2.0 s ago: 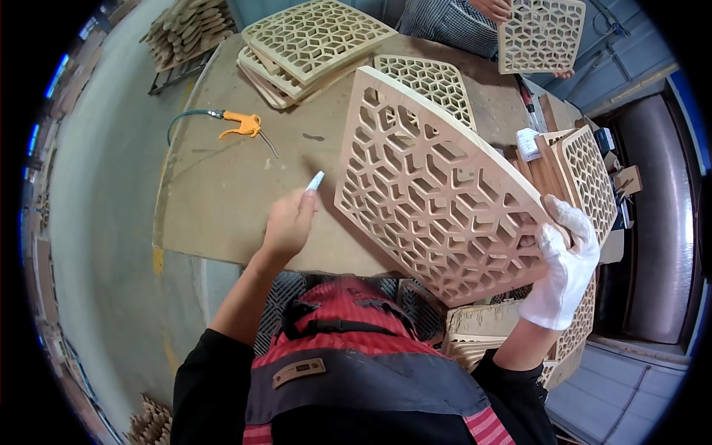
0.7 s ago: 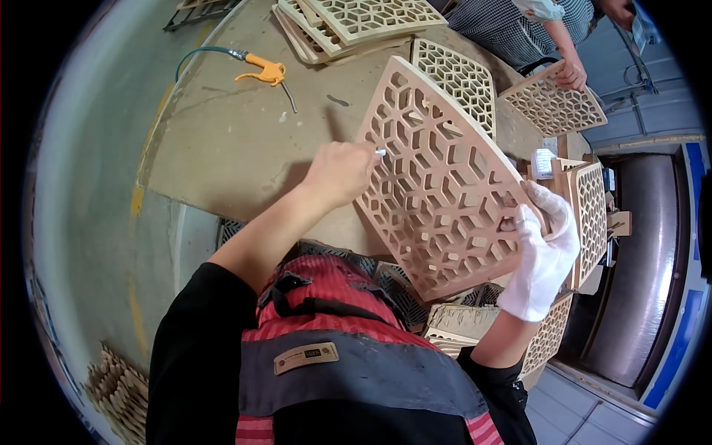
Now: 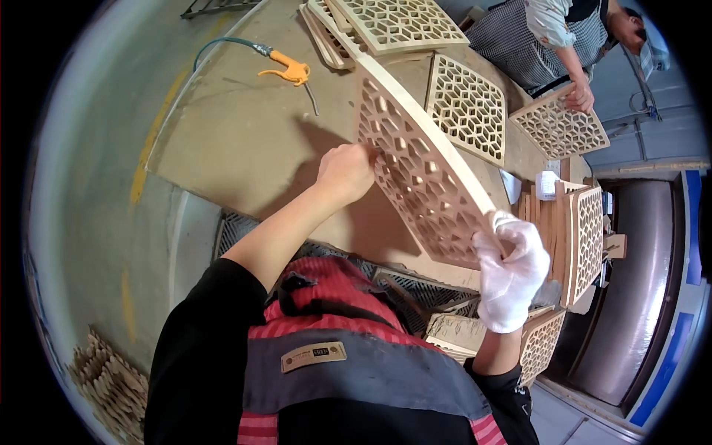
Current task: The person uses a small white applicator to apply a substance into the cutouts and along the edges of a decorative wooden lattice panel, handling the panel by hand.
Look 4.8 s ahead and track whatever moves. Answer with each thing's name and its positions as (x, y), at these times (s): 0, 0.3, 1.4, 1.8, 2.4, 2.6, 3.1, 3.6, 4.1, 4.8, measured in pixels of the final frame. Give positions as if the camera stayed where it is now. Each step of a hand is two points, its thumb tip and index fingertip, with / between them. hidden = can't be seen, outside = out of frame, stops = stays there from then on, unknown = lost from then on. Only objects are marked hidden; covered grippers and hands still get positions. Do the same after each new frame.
small white applicator: hidden hidden hidden hidden hidden (370, 155) hidden hidden hidden (367, 124)
left hand: (371, 154)/(367, 157) (374, 149)/(371, 151) (379, 153)/(378, 159) (385, 142)/(382, 145) (383, 151)/(381, 158) (364, 159)/(357, 161) (367, 139)/(359, 143) (372, 132)/(370, 143) (358, 140)/(356, 137) (362, 125)/(351, 129)
right hand: (478, 237)/(492, 230) (468, 234)/(482, 192) (473, 227)/(484, 186) stops

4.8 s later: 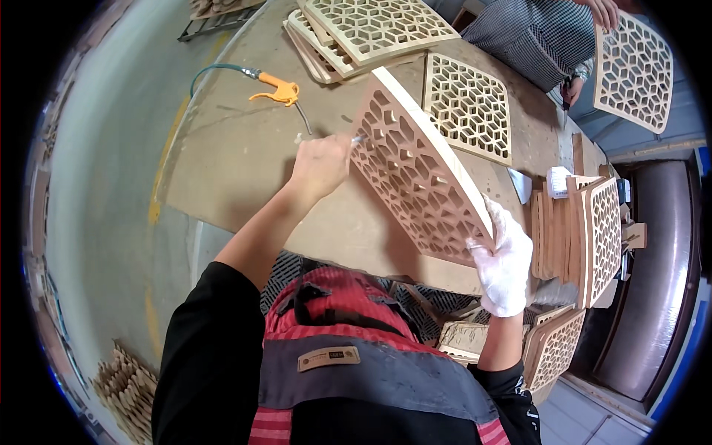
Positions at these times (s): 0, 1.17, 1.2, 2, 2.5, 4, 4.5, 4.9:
small white applicator: (357, 140) hidden hidden hidden (325, 155) hidden (337, 177) (379, 157)
left hand: (352, 142)/(342, 148) (354, 143)/(348, 141) (352, 142)/(347, 140) (347, 141)/(342, 145) (323, 163)/(317, 177) (339, 128)/(334, 132) (336, 184)/(336, 204) (375, 166)/(373, 179)

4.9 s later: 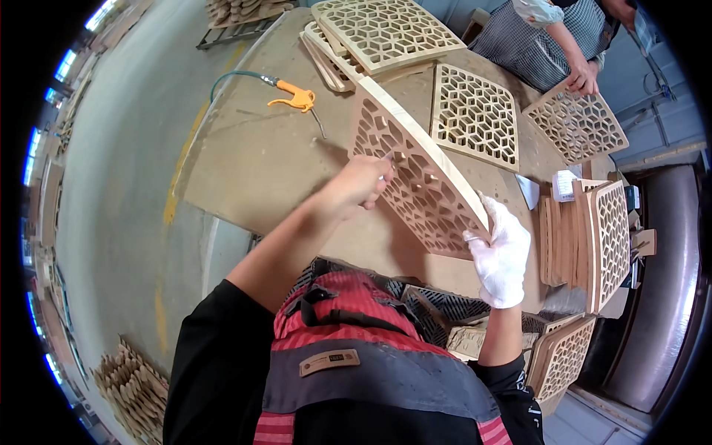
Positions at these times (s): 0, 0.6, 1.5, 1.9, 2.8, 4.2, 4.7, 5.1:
small white applicator: (388, 158) hidden hidden (363, 162) hidden (366, 153) hidden hidden
left hand: (385, 166)/(383, 178) (378, 154)/(374, 161) (378, 156)/(377, 164) (359, 166)/(356, 181) (375, 140)/(368, 151) (363, 165)/(356, 176) (391, 181)/(389, 193) (383, 182)/(375, 182)
right hand: (472, 233)/(480, 198) (469, 233)/(475, 195) (468, 232)/(474, 193) (467, 236)/(471, 199) (467, 230)/(476, 192) (463, 230)/(469, 194) stops

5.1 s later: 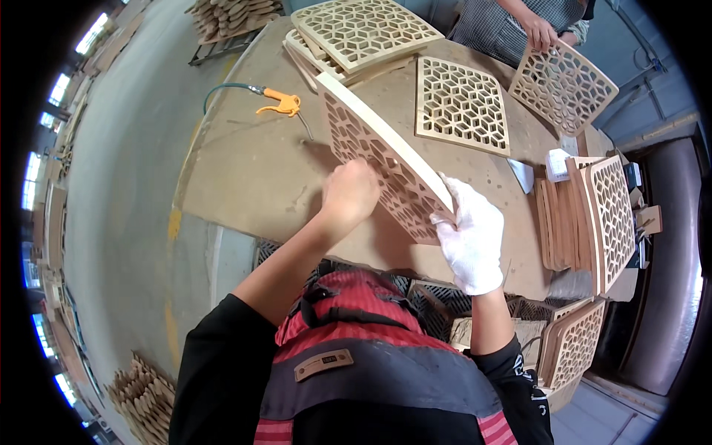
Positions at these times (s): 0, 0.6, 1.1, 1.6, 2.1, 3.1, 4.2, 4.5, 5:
wooden lattice panel: (387, 162) (391, 159) (393, 158) (413, 156) (413, 154) (410, 154) (407, 161) (413, 156) (413, 155)
small white applicator: hidden hidden hidden (365, 203) (399, 218) hidden (418, 227) (393, 237) (424, 212)
left hand: (368, 176)/(361, 177) (371, 164)/(368, 174) (371, 163)/(365, 173) (360, 211)/(359, 229) (394, 225)/(391, 243) (429, 210)/(424, 225) (411, 229)/(407, 250) (391, 242)/(388, 254) (422, 223)/(419, 229)
right hand: (443, 216)/(445, 177) (445, 214)/(449, 174) (446, 214)/(451, 174) (462, 211)/(476, 176) (457, 203)/(474, 168) (453, 194)/(472, 173) (451, 196)/(466, 173) (468, 183)/(478, 161) (469, 186)/(484, 165)

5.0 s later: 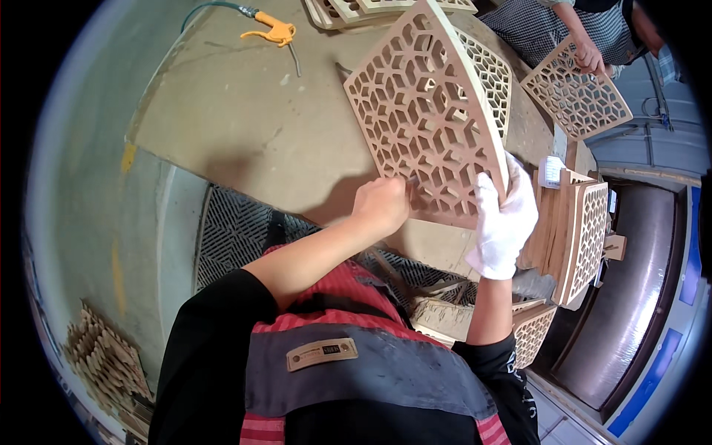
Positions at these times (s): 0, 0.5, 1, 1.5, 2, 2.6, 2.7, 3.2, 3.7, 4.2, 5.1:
small white applicator: (411, 182) (400, 165) (389, 148) (376, 128) (388, 139) (384, 139) (383, 139) (341, 147) hidden hidden hidden
left hand: (407, 194)/(400, 200) (408, 188)/(403, 203) (395, 197)/(399, 196) (375, 131)/(373, 152) (387, 132)/(379, 147) (388, 138)/(381, 144) (384, 142)/(375, 148) (342, 156)/(336, 170) (389, 128)/(378, 138) (386, 136)/(380, 137) (388, 119)/(386, 127)
right hand: (484, 174)/(503, 155) (464, 185)/(488, 167) (467, 185)/(489, 166) (466, 186)/(489, 167) stops

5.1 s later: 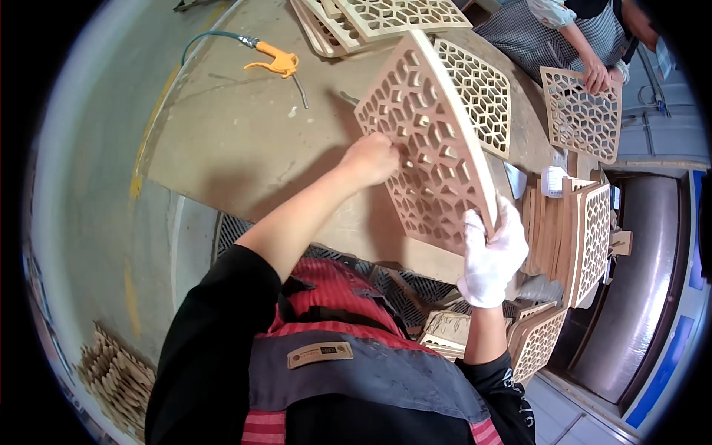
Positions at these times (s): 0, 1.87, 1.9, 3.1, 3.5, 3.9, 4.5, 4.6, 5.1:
wooden lattice panel: (427, 147) (410, 141) (407, 142) hidden (408, 142) stops
small white applicator: hidden hidden hidden (365, 135) (356, 138) (348, 141) (335, 146) (352, 142) hidden
left hand: (395, 148)/(393, 155) (372, 153)/(373, 150) (373, 151)/(373, 148) (357, 146)/(353, 146) (359, 145)/(356, 144) (361, 143)/(361, 142) (331, 155)/(325, 161) (346, 152)/(340, 156) (360, 143)/(359, 142)

